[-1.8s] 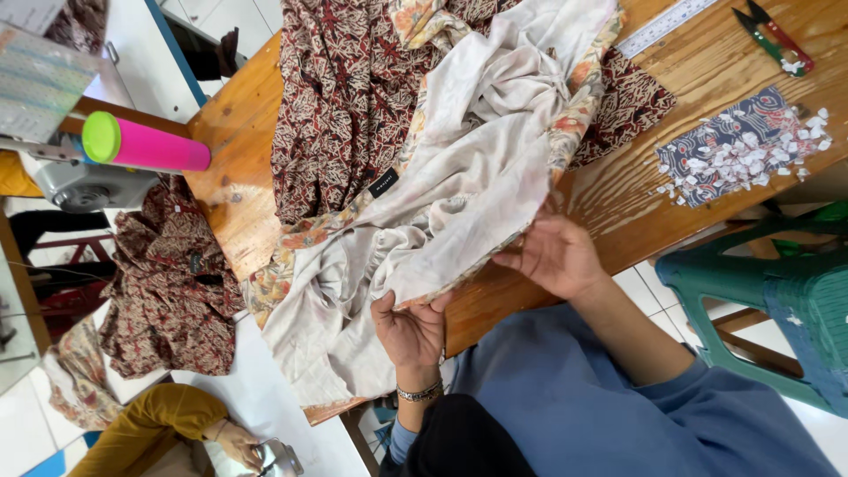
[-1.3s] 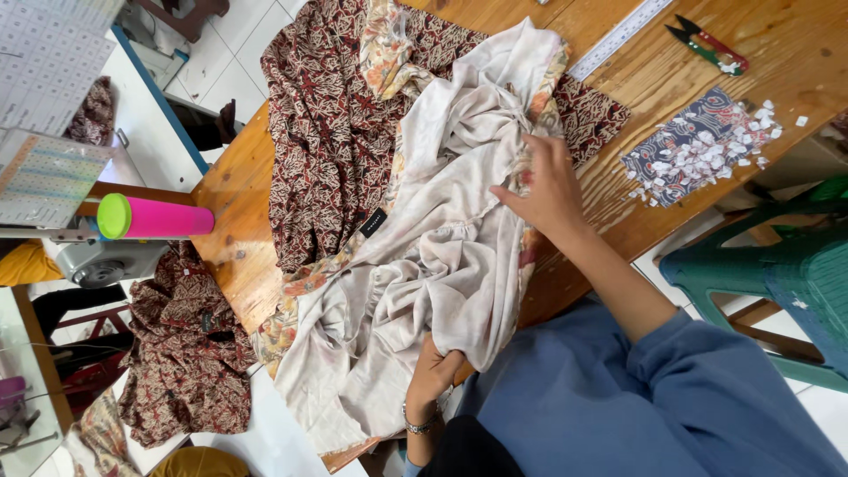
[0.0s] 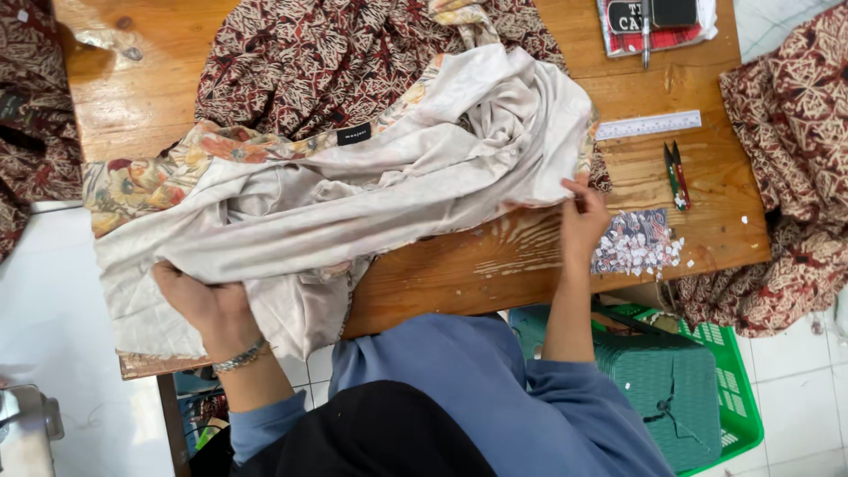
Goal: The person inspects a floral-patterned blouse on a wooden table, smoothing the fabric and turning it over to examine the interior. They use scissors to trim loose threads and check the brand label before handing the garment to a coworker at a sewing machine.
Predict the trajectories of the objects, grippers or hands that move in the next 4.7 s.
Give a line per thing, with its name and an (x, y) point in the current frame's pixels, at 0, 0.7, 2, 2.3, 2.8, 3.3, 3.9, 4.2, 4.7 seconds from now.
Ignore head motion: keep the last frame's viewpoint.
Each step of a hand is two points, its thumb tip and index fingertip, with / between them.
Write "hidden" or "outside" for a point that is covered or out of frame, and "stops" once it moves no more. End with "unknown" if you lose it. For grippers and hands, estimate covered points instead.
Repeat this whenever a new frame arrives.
floral blouse with pale lining: (351, 199) (343, 193) (322, 205) stops
red and green thread snips: (677, 176) (677, 176) (677, 176) (677, 176) (668, 168) (516, 218) (451, 235) stops
left hand: (167, 251)/(181, 233) (425, 185)/(445, 171) (376, 243)/(414, 210) (374, 240)/(418, 204) (402, 233)/(378, 195) (418, 234)/(373, 194) (421, 237)/(348, 187) (423, 237)/(352, 187) (424, 238)/(347, 192)
right hand: (567, 191)/(568, 172) (571, 227)/(573, 220) (472, 250)/(479, 234) (524, 232)/(530, 235) (636, 167)/(675, 152) (492, 223)/(496, 194) (441, 244)/(434, 220) stops

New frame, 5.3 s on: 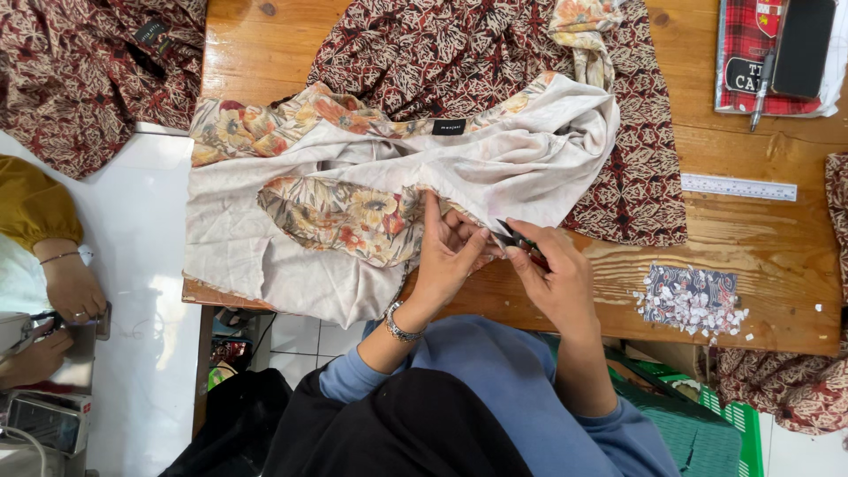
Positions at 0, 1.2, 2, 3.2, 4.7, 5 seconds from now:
red and green thread snips: (522, 242) (697, 261) (680, 255) (622, 247) (505, 278) (549, 263)
left hand: (482, 234)/(428, 183) (303, 194)/(278, 173) (414, 215)/(408, 194) (463, 268)/(466, 268) (479, 266)/(480, 269) (471, 256)/(475, 256)
right hand: (508, 247)/(514, 221) (676, 263)/(718, 247) (602, 254)/(591, 268) (604, 247)/(620, 227) (491, 267)/(498, 260) (525, 268)/(538, 232)

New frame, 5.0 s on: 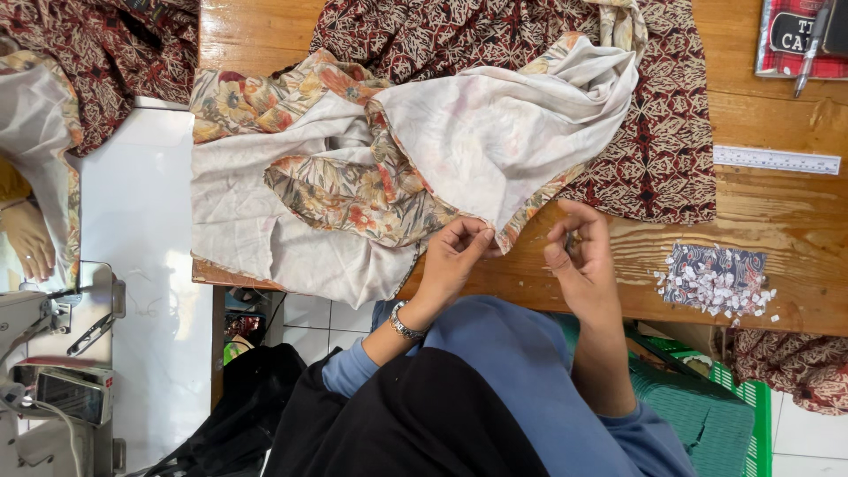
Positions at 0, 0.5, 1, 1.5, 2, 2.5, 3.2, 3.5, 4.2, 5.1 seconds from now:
red and green thread snips: (574, 242) (529, 256) (525, 254) (533, 259) (533, 258) (534, 258) (543, 258) (536, 257) (544, 239) (538, 229)
left hand: (488, 234)/(492, 234) (495, 241)/(493, 240) (496, 240)/(495, 239) (498, 242)/(495, 240) (498, 241)/(497, 239) (500, 243)/(498, 239) (500, 242)/(495, 242) (503, 248)/(502, 247) (501, 243)/(500, 242) (484, 227)/(492, 230)
right hand: (547, 248)/(561, 209) (520, 263)/(522, 238) (519, 259)/(522, 238) (523, 260)/(523, 240) (523, 260)/(524, 240) (525, 259)/(526, 240) (532, 260)/(535, 236) (526, 262)/(528, 238) (538, 248)/(546, 221) (537, 236)/(531, 208)

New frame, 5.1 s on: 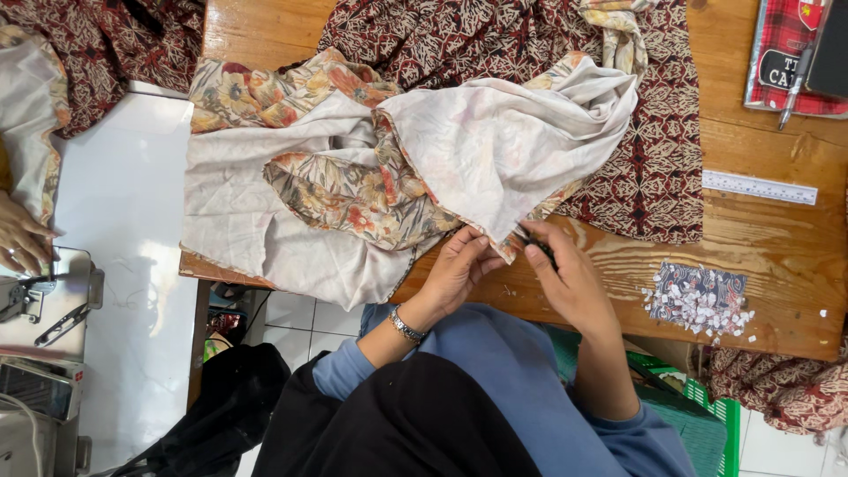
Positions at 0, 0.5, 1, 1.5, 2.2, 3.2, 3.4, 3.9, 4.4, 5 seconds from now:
red and green thread snips: (537, 244) (542, 253) (509, 196) (528, 249) (569, 230) (528, 254) (527, 252) (566, 261) (558, 253) (552, 327)
left hand: (481, 238)/(488, 241) (468, 230)/(490, 229) (479, 228)/(488, 231) (500, 250)/(510, 247) (503, 251)/(508, 252) (506, 256)/(515, 257) (506, 257)/(519, 256) (508, 254)/(510, 258) (506, 251)/(509, 254) (496, 251)/(522, 252)
right hand: (534, 250)/(530, 222) (519, 245)/(511, 226) (505, 218)/(495, 176) (523, 263)/(510, 233) (535, 247)/(542, 198) (524, 261)/(513, 233) (525, 259)/(512, 238) (518, 271)/(535, 241) (538, 277)/(538, 227) (553, 323)/(547, 311)

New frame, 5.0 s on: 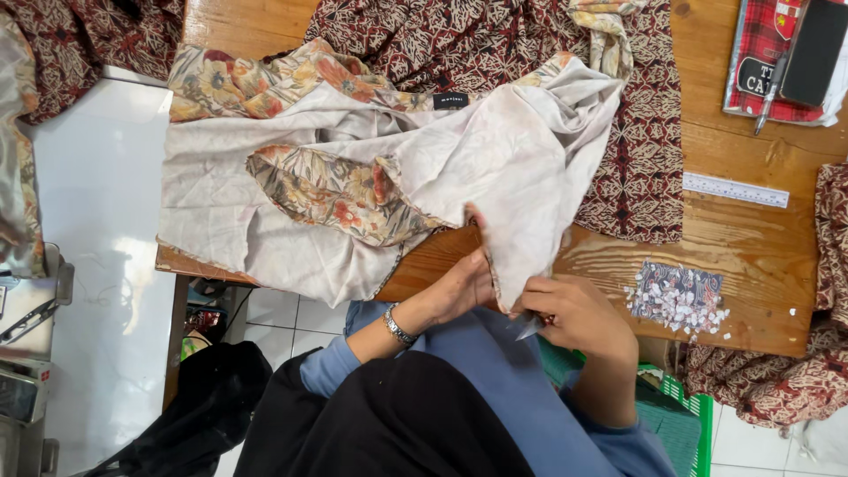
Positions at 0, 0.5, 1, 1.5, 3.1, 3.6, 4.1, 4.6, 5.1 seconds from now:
floral blouse with pale lining: (404, 166) (448, 176) (441, 190) (439, 190) (455, 173) (456, 182) (454, 179) (459, 175) (481, 173)
red and green thread snips: (534, 325) (767, 344) (575, 283) (608, 310) hidden hidden (540, 229) (564, 218) (600, 223)
left hand: (481, 250)/(506, 250) (470, 241)/(469, 228) (438, 272)/(450, 244) (453, 239)/(461, 236) (320, 212)/(330, 205) (323, 220)/(327, 216) (368, 222)/(396, 214) (390, 231)/(418, 222) (323, 220)/(338, 201)
right hand: (535, 320)/(530, 309) (835, 323)/(807, 345) (536, 294)/(547, 268) (579, 285)/(586, 285) unknown

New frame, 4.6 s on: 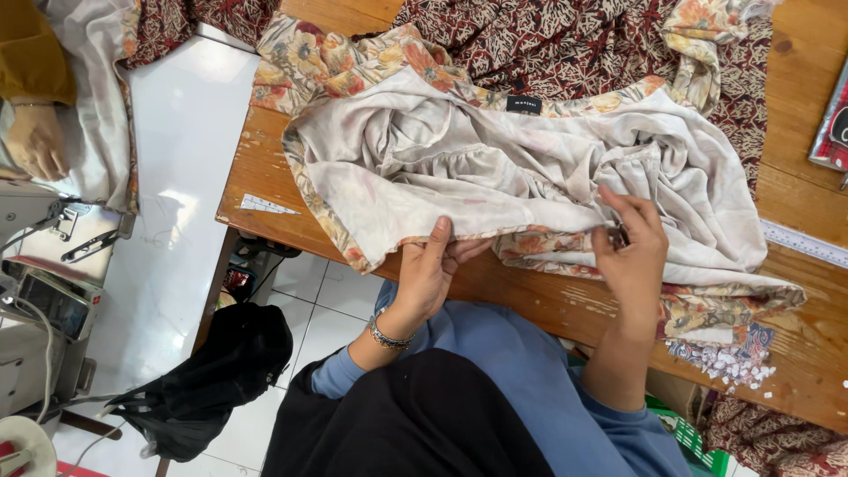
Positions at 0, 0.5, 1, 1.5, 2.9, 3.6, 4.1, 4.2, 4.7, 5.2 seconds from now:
floral blouse with pale lining: (517, 179) (539, 181) (509, 190) (508, 198) (471, 395) (556, 279) (531, 259) (528, 259) (519, 267) (518, 266)
red and green thread snips: (619, 238) (655, 251) (745, 273) (817, 289) stops
left hand: (440, 221)/(468, 217) (377, 199)/(393, 184) (270, 213)/(253, 195) (493, 116)/(509, 78) (533, 292)/(527, 260) (590, 123)/(581, 113) (555, 180)/(546, 160) (556, 180)/(547, 167) (541, 195)/(518, 199) (552, 213)/(536, 209)
right hand: (600, 226)/(606, 200) (619, 229)/(626, 220) (686, 273)/(687, 271) (668, 188)/(682, 157) (666, 339)/(726, 331) (801, 173)/(792, 160) (671, 175)/(665, 174) (670, 182)/(660, 183) (616, 205)/(614, 201) (613, 216)/(621, 212)

